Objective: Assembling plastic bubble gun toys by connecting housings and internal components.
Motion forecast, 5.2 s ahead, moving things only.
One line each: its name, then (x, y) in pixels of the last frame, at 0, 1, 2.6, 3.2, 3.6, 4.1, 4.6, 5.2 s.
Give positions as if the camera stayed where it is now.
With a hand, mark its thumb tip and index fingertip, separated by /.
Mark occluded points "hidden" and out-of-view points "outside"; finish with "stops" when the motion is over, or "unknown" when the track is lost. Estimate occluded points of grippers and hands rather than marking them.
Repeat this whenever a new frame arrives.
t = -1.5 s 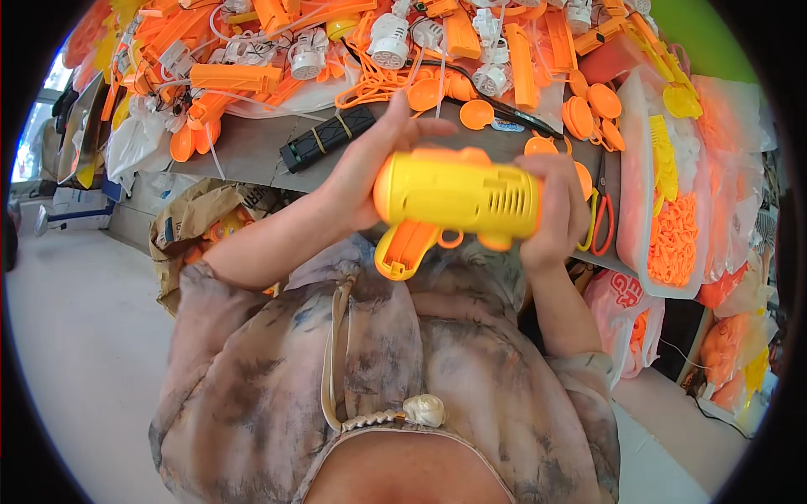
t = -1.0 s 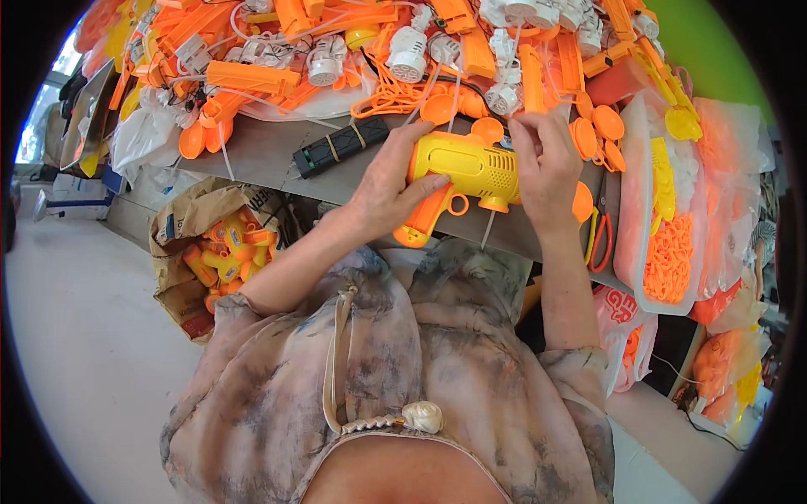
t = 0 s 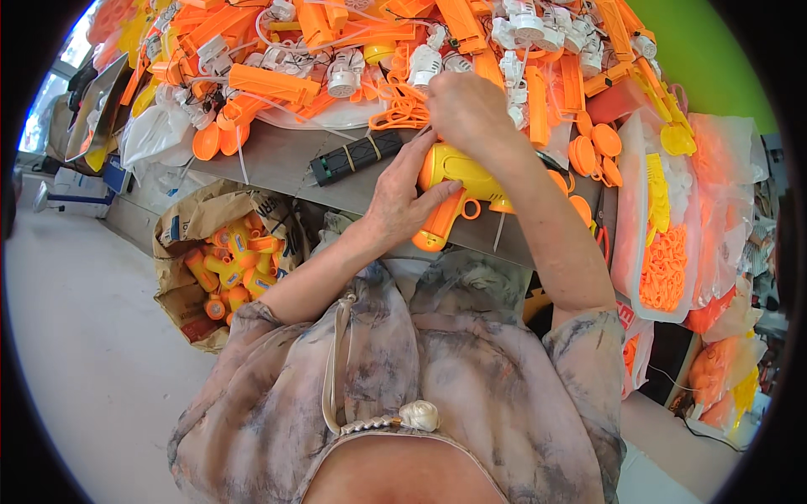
yellow and orange bubble gun: (456, 176) (460, 184) (486, 189) stops
blue logo sticker: hidden hidden (536, 251) (522, 189) (520, 172) (515, 176) (499, 195) (517, 176)
orange oval trim ring: hidden (471, 171) (489, 176) hidden hidden hidden hidden hidden
left hand: (455, 188)/(437, 133) (458, 202)/(447, 147) (460, 208)/(464, 169) (514, 184)/(526, 202) (533, 186)/(520, 190) (507, 170)/(496, 185) (489, 192)/(475, 204) (445, 164)/(432, 175)
right hand: (434, 99)/(441, 102) (486, 165)/(485, 169) (529, 273)/(533, 262) (500, 233)/(514, 222) (543, 182)/(544, 174) (534, 187)/(543, 170) (511, 217)/(519, 205) (539, 192)/(539, 181)

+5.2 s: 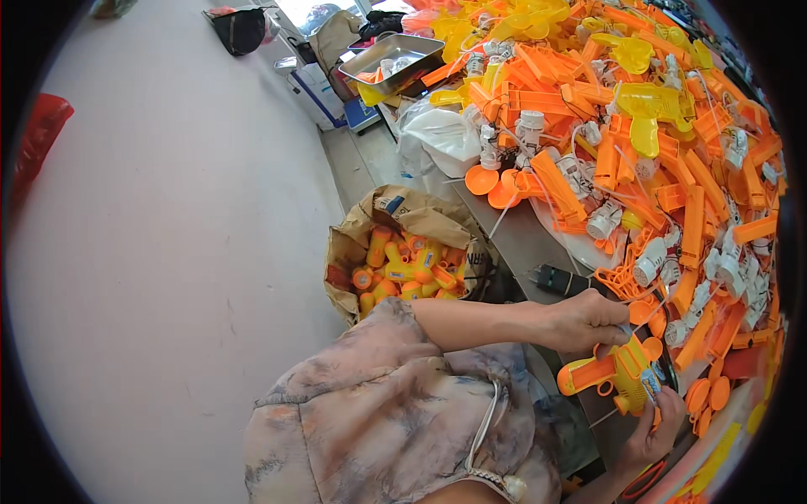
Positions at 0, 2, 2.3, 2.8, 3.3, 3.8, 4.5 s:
yellow and orange bubble gun: (627, 372) (620, 360) (622, 360) (623, 361) (625, 379) (635, 405) (627, 380)
blue logo sticker: (651, 383) (624, 363) (624, 364) (625, 362) (626, 371) (628, 387) hidden
blue logo sticker: (627, 330) hidden hidden hidden (598, 363) (604, 382) (568, 335)
orange oval trim ring: hidden (622, 369) (622, 370) (623, 367) (623, 377) (625, 393) hidden
left hand: (623, 342)/(609, 342) (576, 364)/(577, 349) (577, 363)/(576, 350) (582, 365)/(581, 354) (597, 369)/(590, 361) (601, 387)/(594, 377) (570, 338)/(579, 341)
right hand: (653, 404)/(660, 396) (623, 381)/(647, 361) (614, 391)/(641, 369) (612, 394)/(644, 371) (641, 409)/(668, 400) (636, 435)/(682, 426) (627, 325)/(632, 301)

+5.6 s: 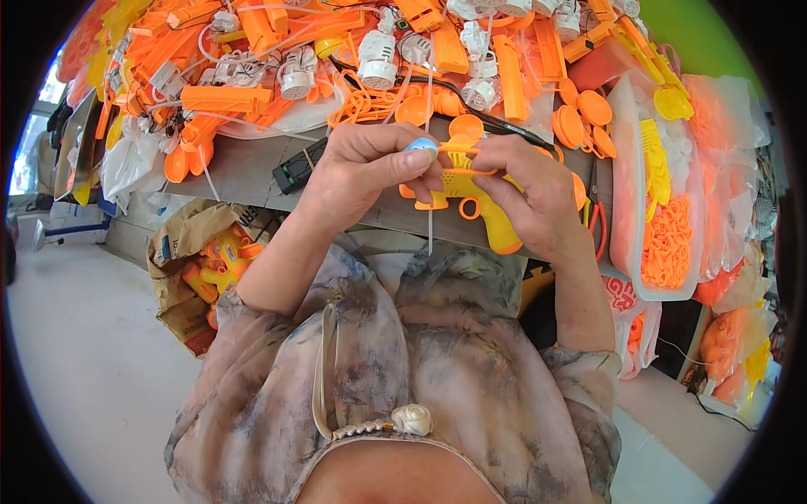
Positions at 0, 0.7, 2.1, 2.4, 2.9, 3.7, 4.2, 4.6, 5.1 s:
yellow and orange bubble gun: (469, 183) (479, 176) (482, 164) (482, 164) (482, 164) (477, 170) (474, 173) stops
blue logo sticker: (421, 146) hidden (463, 184) (486, 187) (494, 214) (494, 172) (488, 173) (483, 173) (481, 175)
orange oval trim ring: (464, 159) (496, 170) (488, 166) (488, 166) (488, 166) (490, 172) (487, 172) stops
left hand: (425, 149)/(437, 168) (451, 208)/(447, 189) (480, 208)/(473, 195) (474, 197)/(469, 196) (478, 218)/(465, 218) (437, 196)/(463, 173) (439, 198)/(472, 170) (437, 199)/(471, 175) (437, 201)/(471, 166)
right hand: (479, 182)/(480, 164) (500, 185)/(499, 159) (496, 187)/(493, 184) (512, 179)/(504, 185) (509, 227)/(522, 212) (509, 183)/(517, 137) (493, 184)/(513, 135) (502, 177)/(504, 144) (499, 177)/(498, 154)

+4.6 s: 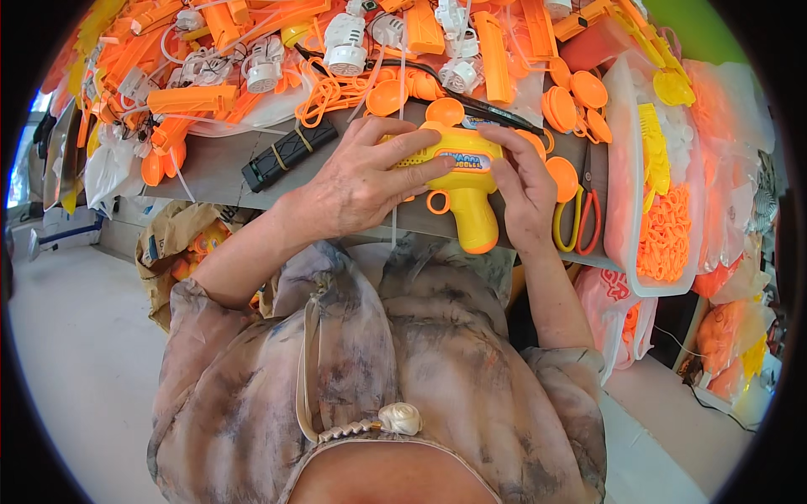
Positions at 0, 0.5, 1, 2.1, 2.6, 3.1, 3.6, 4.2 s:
yellow and orange bubble gun: (451, 161) (450, 164) (438, 203) (219, 271) (208, 284) (208, 284) hidden hidden
blue logo sticker: (464, 161) (461, 164) (432, 229) hidden hidden hidden hidden hidden
orange oval trim ring: (464, 161) (462, 164) (432, 234) hidden hidden hidden hidden hidden
yellow gun housing half: hidden hidden outside outside outside outside outside (444, 139)
left hand: (414, 190)/(450, 164) (414, 193)/(449, 155) (413, 243)/(419, 152) (240, 284)/(223, 270) (172, 252)/(157, 252) (227, 3)/outside (271, 52)/(283, 8) (364, 198)/(411, 176)
right hand: (485, 165)/(487, 129) (482, 165)/(482, 140) (456, 229)/(474, 156) (380, 249)/(371, 217) (385, 230)/(379, 213) (384, 226)/(383, 209) (445, 213)/(443, 201) (463, 189)/(466, 160)

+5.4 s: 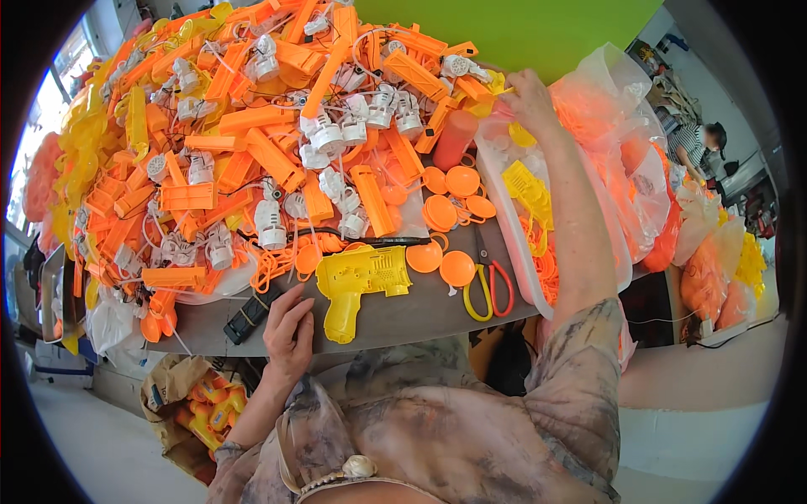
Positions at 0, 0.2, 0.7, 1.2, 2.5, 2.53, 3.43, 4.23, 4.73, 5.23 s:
yellow gun housing half: (511, 111) (520, 114) (546, 139) (536, 139) stops
orange battery compartment: (416, 74) (416, 74) (416, 74) (416, 74) (436, 50) (437, 46) (404, 66) (429, 138) (373, 220) (378, 225)
white motor with wires and tube: hidden hidden hidden hidden (447, 96) (445, 93) (367, 224) (307, 135) (335, 138) (345, 155)
left hand: (309, 313)/(309, 301) (308, 314)/(309, 302) (310, 313)/(312, 299) (314, 314)/(314, 301) (314, 316)/(314, 304) (315, 316)/(315, 304) (296, 188)/(371, 199) (308, 146)/(322, 117) (342, 143)/(346, 135) (365, 165)/(357, 162)
right hand: (504, 99)/(512, 86) (520, 96)/(524, 84) (567, 165)/(576, 160) (544, 195)/(555, 197) (429, 63)/(434, 53) (431, 54)/(436, 47) (397, 67)/(376, 47) (455, 121)/(416, 126) (394, 193)/(407, 187) (397, 192)/(396, 186)

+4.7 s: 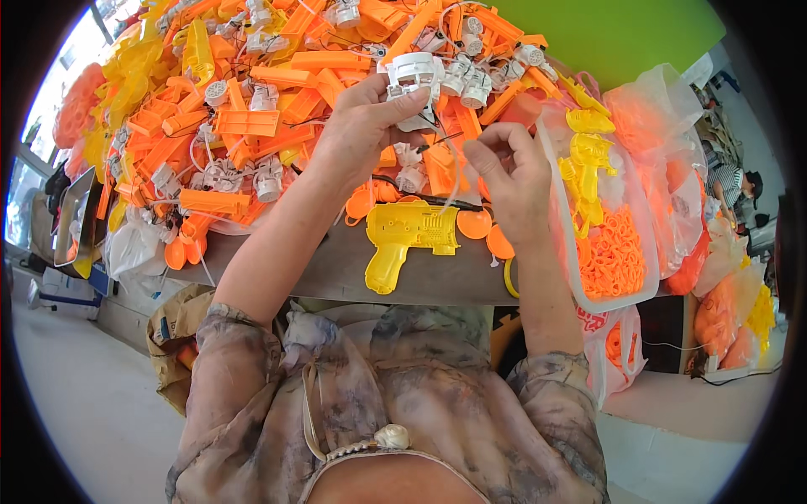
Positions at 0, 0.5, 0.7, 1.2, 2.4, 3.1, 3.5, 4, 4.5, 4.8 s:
yellow gun housing half: (406, 231) (406, 231) (406, 231) (406, 231) (407, 231) (405, 270) (413, 261) (414, 256) stops
orange battery compartment: (441, 168) (441, 176) (468, 181) (471, 188) (453, 184) stops
white motor with wires and tube: (415, 86) (420, 105) (425, 113) (414, 109) (423, 156) (414, 218) (442, 205) (426, 199) stops
left hand: (423, 90)/(424, 86) (438, 117)/(427, 115) (444, 125)/(432, 123) (422, 108)/(427, 118) (429, 160)/(420, 161) (427, 226)/(418, 221) (442, 224)/(426, 197) (433, 219)/(418, 209) (434, 217)/(422, 211) (441, 221)/(428, 205)
right hand: (464, 147)/(474, 146) (465, 148)/(466, 141) (496, 121)/(495, 111) (416, 252)/(408, 233) (441, 199)/(443, 196) (437, 242)/(444, 240) (440, 235)/(443, 240) (436, 237)/(447, 242) (437, 239)/(446, 245) (444, 238)/(449, 237)

